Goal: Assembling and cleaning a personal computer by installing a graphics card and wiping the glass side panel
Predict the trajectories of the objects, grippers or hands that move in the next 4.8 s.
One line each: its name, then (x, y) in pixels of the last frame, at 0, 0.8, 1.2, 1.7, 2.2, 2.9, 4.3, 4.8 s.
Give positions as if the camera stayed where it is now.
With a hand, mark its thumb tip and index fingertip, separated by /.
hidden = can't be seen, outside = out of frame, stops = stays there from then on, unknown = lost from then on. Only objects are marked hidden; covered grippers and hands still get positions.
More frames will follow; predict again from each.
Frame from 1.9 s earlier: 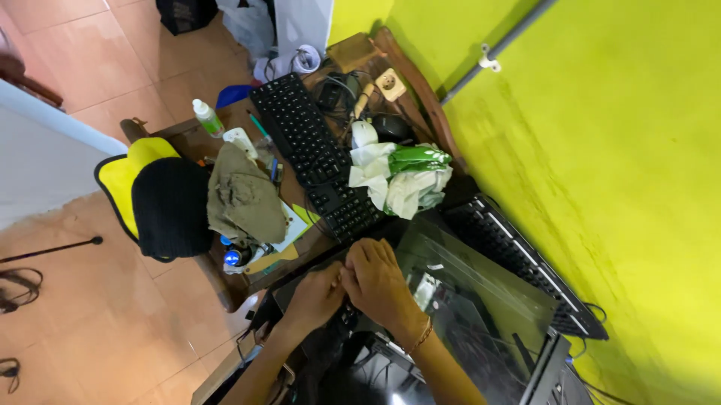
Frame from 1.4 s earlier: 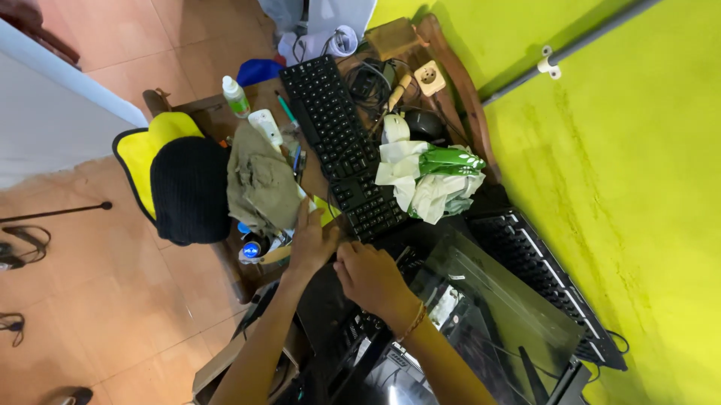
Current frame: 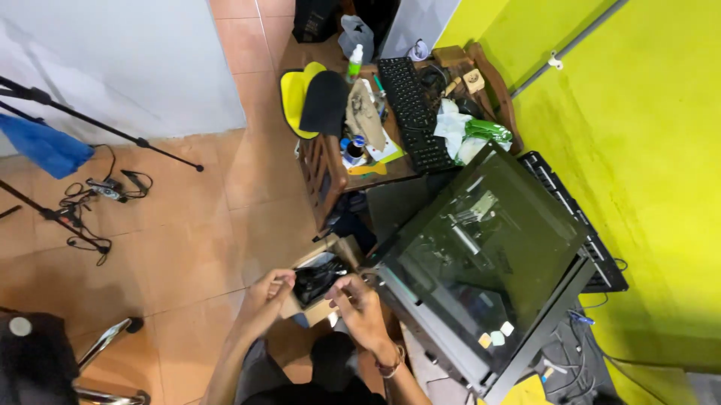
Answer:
black keyboard: (413, 115) (413, 115) (413, 115) (413, 115) (415, 108) (426, 89) (421, 79) (426, 79)
left hand: (292, 281)/(296, 278) (244, 193)/(245, 201) (316, 93)/(311, 103) (407, 73)/(403, 78) (398, 78)/(394, 86) (386, 78)/(383, 84) (386, 82)/(392, 81) (407, 94)/(421, 87)
right hand: (334, 287)/(334, 293) (305, 220)/(306, 219) (370, 152)/(371, 153) (408, 112)/(417, 108) (405, 115)/(430, 98) (434, 101)/(442, 99) (408, 97)/(424, 89) (423, 106)/(440, 97)

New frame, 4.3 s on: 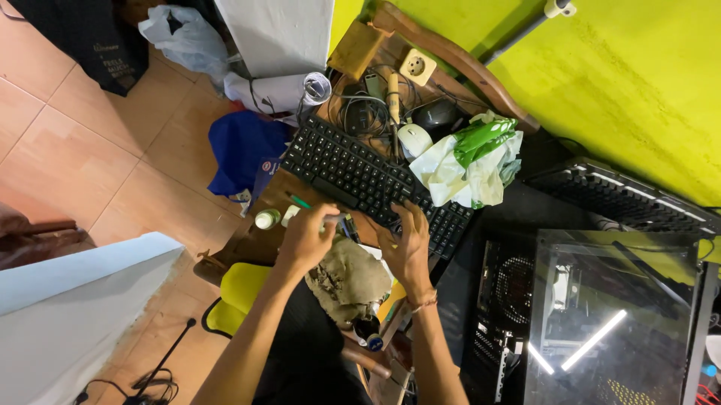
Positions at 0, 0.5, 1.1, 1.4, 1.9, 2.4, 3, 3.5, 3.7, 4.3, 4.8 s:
green wet-wipe pack with white tissues: (471, 160) (471, 160) (471, 160) (473, 156) (499, 151) (530, 136) (512, 147) (489, 170) (491, 175) stops
white computer mouse: (415, 141) (415, 141) (415, 141) (415, 141) (415, 141) (415, 141) (415, 141) (415, 141) (423, 140) (427, 150) (430, 137)
left hand: (333, 225)/(339, 216) (369, 212)/(377, 184) (383, 215)/(392, 197) (411, 205)/(419, 183) (404, 205)/(415, 175) (403, 203)/(415, 177) (409, 205)/(414, 173) (404, 163)/(412, 138) (406, 164)/(427, 142) (416, 153)/(436, 133) (432, 129)/(427, 126)
right hand: (380, 232)/(393, 208) (405, 220)/(418, 193) (488, 155)/(492, 149) (443, 183)/(453, 145) (526, 143)/(519, 134) (570, 129)/(565, 119) (550, 142)/(540, 128) (442, 172)/(459, 176) (422, 172)/(432, 160) (425, 176)/(438, 165) (428, 167)/(440, 159)

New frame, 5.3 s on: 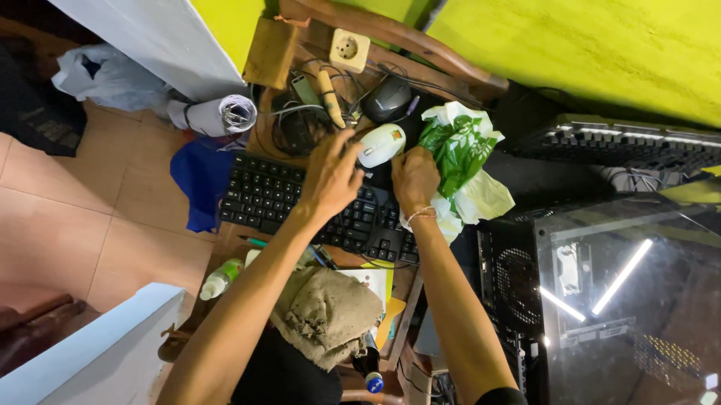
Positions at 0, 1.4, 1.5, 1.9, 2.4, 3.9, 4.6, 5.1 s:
left hand: (359, 168)/(360, 148) (324, 148)/(318, 138) (324, 147)/(317, 138) (336, 153)/(322, 137) (322, 144)/(318, 129) (263, 204)/(243, 174) (318, 360)/(323, 333) outside/(320, 397)
right hand: (403, 158)/(408, 160) (381, 174)/(406, 152) (380, 174)/(407, 152) (382, 172)/(405, 152) (383, 173)/(405, 152) (395, 165)/(404, 155) (361, 289)/(360, 283) (383, 296)/(384, 293)

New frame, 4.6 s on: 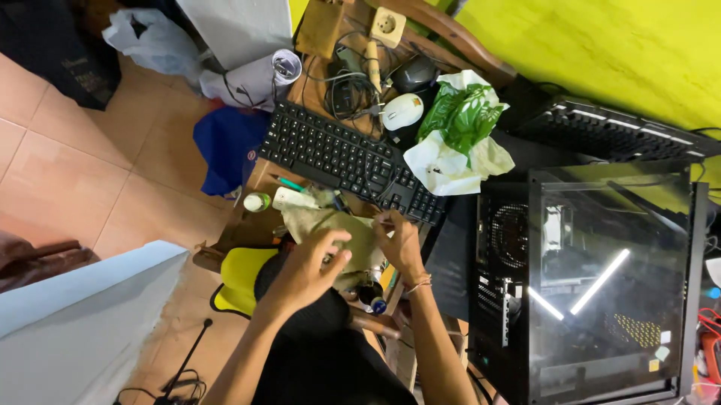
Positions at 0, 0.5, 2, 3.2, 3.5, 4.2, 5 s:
yellow microfiber cloth: hidden hidden (691, 325) (691, 325) (691, 325) (683, 310) outside
tinted glass side panel: (600, 268) (600, 268) (600, 268) (600, 268) (600, 268) (600, 268) (563, 253)
left hand: (345, 254)/(350, 236) (341, 302)/(343, 284) outside outside outside outside (590, 380)/(562, 367)
right hand: (377, 223)/(377, 217) (394, 237)/(394, 235) outside outside outside (660, 292)/(657, 289) outside

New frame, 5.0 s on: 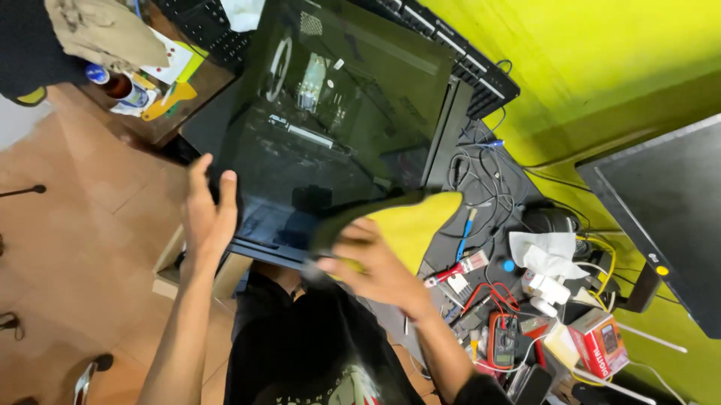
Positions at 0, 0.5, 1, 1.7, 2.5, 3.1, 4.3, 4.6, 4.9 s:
yellow microfiber cloth: (394, 231) (399, 164) (387, 155) (368, 141) (349, 199) (350, 223) (329, 116) (278, 204) (309, 101)
left hand: (227, 172)/(208, 154) (227, 173)/(214, 165) (226, 173)/(215, 164) (223, 171)/(213, 163) (218, 171)/(208, 166) (221, 169)/(208, 165) (196, 169)/(211, 161) (221, 174)/(215, 182) (225, 178)/(211, 172)
right hand: (323, 266)/(340, 274) (359, 151)/(362, 118) (348, 154)/(355, 116) (332, 138)/(336, 100) (317, 201)/(317, 187) (309, 214)/(303, 196) (300, 91)/(289, 64) (226, 227)/(205, 193) (262, 99)/(247, 63)

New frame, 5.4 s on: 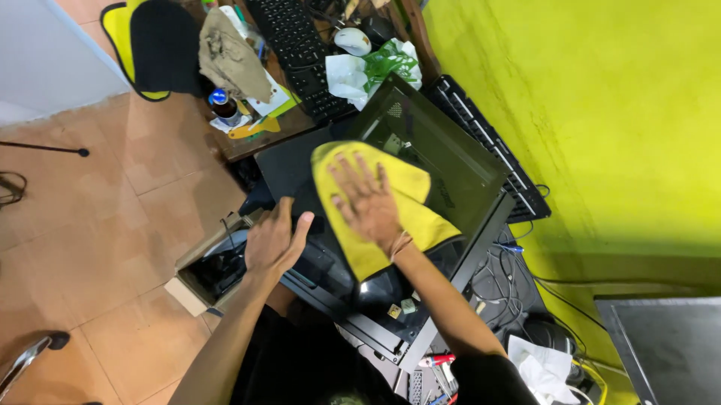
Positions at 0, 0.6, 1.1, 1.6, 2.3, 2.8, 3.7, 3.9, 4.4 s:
yellow microfiber cloth: (377, 206) (444, 254) (439, 250) (437, 246) (432, 298) (412, 332) (450, 342) (450, 322) (426, 348)
tinted glass side panel: (389, 210) (389, 207) (386, 200) (382, 199) (395, 229) (410, 254) (403, 263) (394, 253) (388, 240)
left hand: (308, 215)/(291, 203) (309, 192)/(298, 199) (304, 176)/(298, 195) (300, 184)/(294, 203) (307, 154)/(295, 173) (363, 151)/(344, 154) (353, 169)/(329, 194) (324, 177)/(313, 208) (306, 183)/(300, 215)
right hand: (333, 199)/(329, 167) (446, 216)/(473, 212) (455, 208)/(475, 213) (466, 201)/(483, 209) (484, 254)/(476, 252) (476, 325)/(473, 288) (509, 308)/(494, 269) (502, 280)/(482, 247) (460, 291)/(439, 271)

